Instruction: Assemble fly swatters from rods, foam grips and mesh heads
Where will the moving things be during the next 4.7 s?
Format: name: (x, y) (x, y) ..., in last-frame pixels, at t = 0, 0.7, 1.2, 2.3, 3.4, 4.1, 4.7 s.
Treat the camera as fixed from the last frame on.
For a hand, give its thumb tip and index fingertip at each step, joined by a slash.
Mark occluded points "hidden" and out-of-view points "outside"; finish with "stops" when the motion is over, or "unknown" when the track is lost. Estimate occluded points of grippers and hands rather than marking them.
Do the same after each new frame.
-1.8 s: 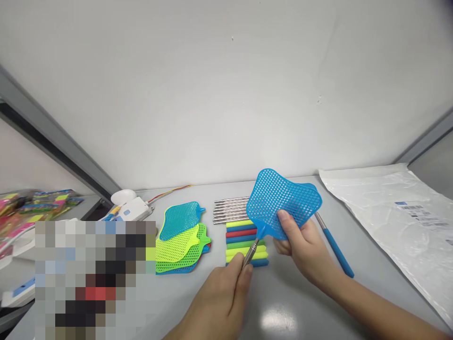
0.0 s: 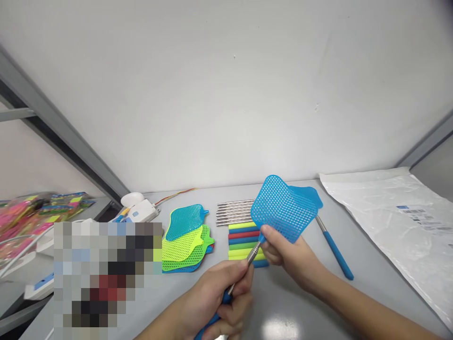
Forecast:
blue telescopic fly swatter: (255, 250) (251, 262) (277, 239) (290, 222) (322, 201) (329, 192) (331, 201)
left hand: (245, 259)/(241, 293) (252, 258)/(260, 282) (252, 263)/(257, 288) (253, 265)/(256, 290) (252, 268)/(250, 300) (250, 267)/(246, 299) (250, 271)/(244, 303)
right hand: (262, 224)/(276, 245) (250, 249)/(260, 278) (293, 194)/(311, 211) (299, 188)/(304, 211) unknown

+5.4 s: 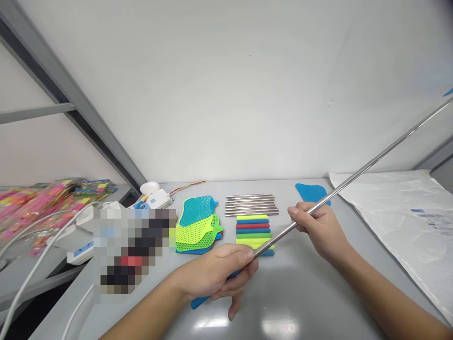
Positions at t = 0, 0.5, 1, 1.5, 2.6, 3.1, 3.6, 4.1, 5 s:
blue telescopic fly swatter: (333, 194) (345, 199) (342, 196) (344, 189) (332, 196) (323, 224) (299, 220) (290, 223) (262, 220)
left hand: (255, 251)/(253, 280) (248, 250)/(253, 272) (252, 251)/(258, 273) (252, 248)/(257, 272) (248, 246)/(253, 271) (253, 254)/(256, 281) (250, 248)/(254, 274) (248, 244)/(255, 270) (247, 233)/(254, 254)
right hand: (286, 210)/(305, 231) (315, 196)/(317, 223) (298, 211)/(270, 209) (284, 213)/(258, 217) (289, 209)/(263, 211) (291, 211)/(257, 223) (305, 200)/(273, 201) (317, 185)/(284, 184) (262, 225)/(254, 217)

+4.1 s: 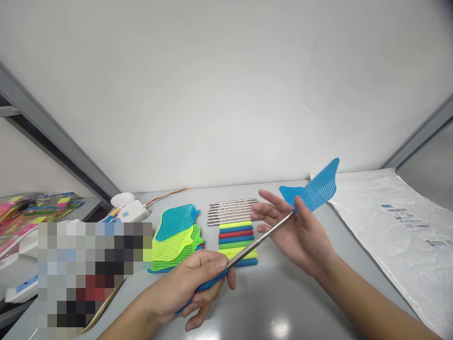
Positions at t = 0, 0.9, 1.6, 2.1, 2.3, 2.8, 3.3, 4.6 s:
blue telescopic fly swatter: (269, 233) (242, 232) (334, 219) (321, 224) (310, 220) (295, 215) (306, 218) (306, 216)
blue telescopic fly swatter: (292, 195) (292, 195) (292, 195) (292, 195) (314, 218) (291, 212) (292, 216) (289, 219)
left hand: (228, 259)/(234, 289) (227, 247)/(233, 271) (233, 253)/(235, 266) (229, 249)/(230, 261) (229, 250)/(230, 262) (226, 250)/(229, 263) (223, 251)/(227, 263) (310, 264)/(303, 258)
right hand: (294, 192)/(263, 192) (240, 238)/(234, 229) (333, 225)/(329, 234) (315, 225)/(316, 224) (305, 225)/(305, 221) (299, 217)/(298, 222) (305, 219)/(301, 209) (305, 221)/(299, 215)

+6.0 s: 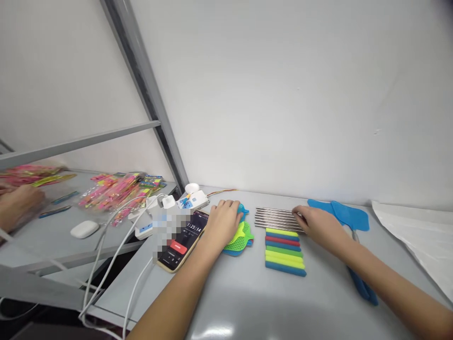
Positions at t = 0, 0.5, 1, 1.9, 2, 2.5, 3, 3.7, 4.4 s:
telescopic metal rod: (277, 210) (275, 208) (325, 191) (396, 234) (389, 234) (363, 245) (357, 258) (365, 279) (337, 285)
blue foam grip: (285, 269) (285, 269) (291, 269) (295, 280) (300, 280) (304, 303) (302, 302) (306, 298) (305, 296)
left hand: (243, 213)/(241, 208) (243, 218)/(240, 213) (283, 275)/(272, 271) (296, 285)/(299, 282) (300, 286)/(301, 281) (320, 306)/(312, 297) (321, 307)/(313, 290) (328, 316)/(318, 295) (327, 315)/(318, 300)
right hand: (298, 215)/(295, 218) (270, 207)/(270, 209) (316, 195)/(312, 189) outside/(421, 251) outside/(414, 249) (425, 211)/(386, 258) (358, 230)/(375, 270) (345, 248)/(379, 302) (314, 264)/(329, 303)

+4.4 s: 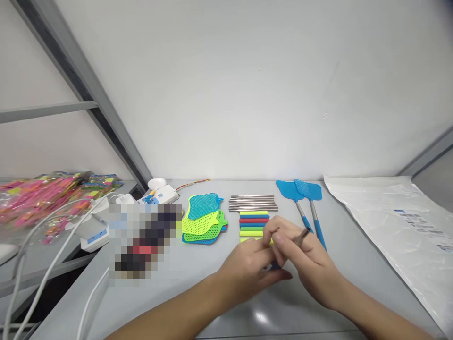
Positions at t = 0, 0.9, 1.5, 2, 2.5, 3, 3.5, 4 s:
telescopic metal rod: (292, 246) (292, 252) (287, 245) (304, 249) (309, 252) (291, 256) (277, 254) (265, 243)
blue foam grip: (274, 265) (278, 267) (261, 248) (278, 242) (286, 251) (267, 259) (256, 257) (238, 272)
left hand: (289, 275)/(282, 264) (290, 282)/(290, 259) (277, 250)/(262, 248) (263, 240)/(265, 235) (267, 252)/(258, 261) (254, 221)/(269, 244) (245, 216)/(255, 247) (268, 242)/(262, 271)
right hand: (275, 234)/(287, 263) (274, 248)/(258, 254) (295, 252)/(292, 246) (306, 253)/(302, 259) (310, 254)/(307, 262) (294, 263)/(297, 271) (280, 262)/(287, 272) (263, 246)/(269, 242)

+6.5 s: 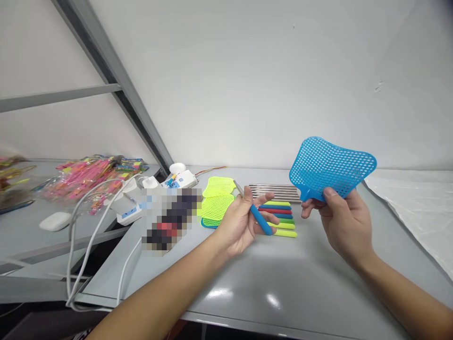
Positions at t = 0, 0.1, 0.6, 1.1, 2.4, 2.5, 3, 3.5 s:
telescopic metal rod: (244, 196) (245, 195) (281, 202) (288, 208) (289, 213) (288, 213) (285, 211) (323, 194)
blue foam grip: (261, 222) (261, 223) (263, 244) (264, 251) (260, 247) (258, 248) (257, 241) (296, 213)
blue mesh swatter head: (330, 170) (330, 170) (319, 169) (319, 171) (328, 175) (328, 174) (327, 173) (371, 166)
left hand: (250, 185)/(260, 199) (251, 185)/(257, 199) (280, 206)/(283, 212) (287, 214)/(293, 219) (281, 212)/(297, 230) (281, 213)/(297, 230) (280, 210)/(299, 227) (287, 220)/(282, 242)
right hand: (325, 189)/(320, 193) (324, 191)/(320, 194) (315, 183)/(317, 188) (317, 183)/(324, 195) (309, 189)/(320, 212) (308, 189)/(320, 213) (296, 197)/(304, 219) (322, 179)/(335, 198)

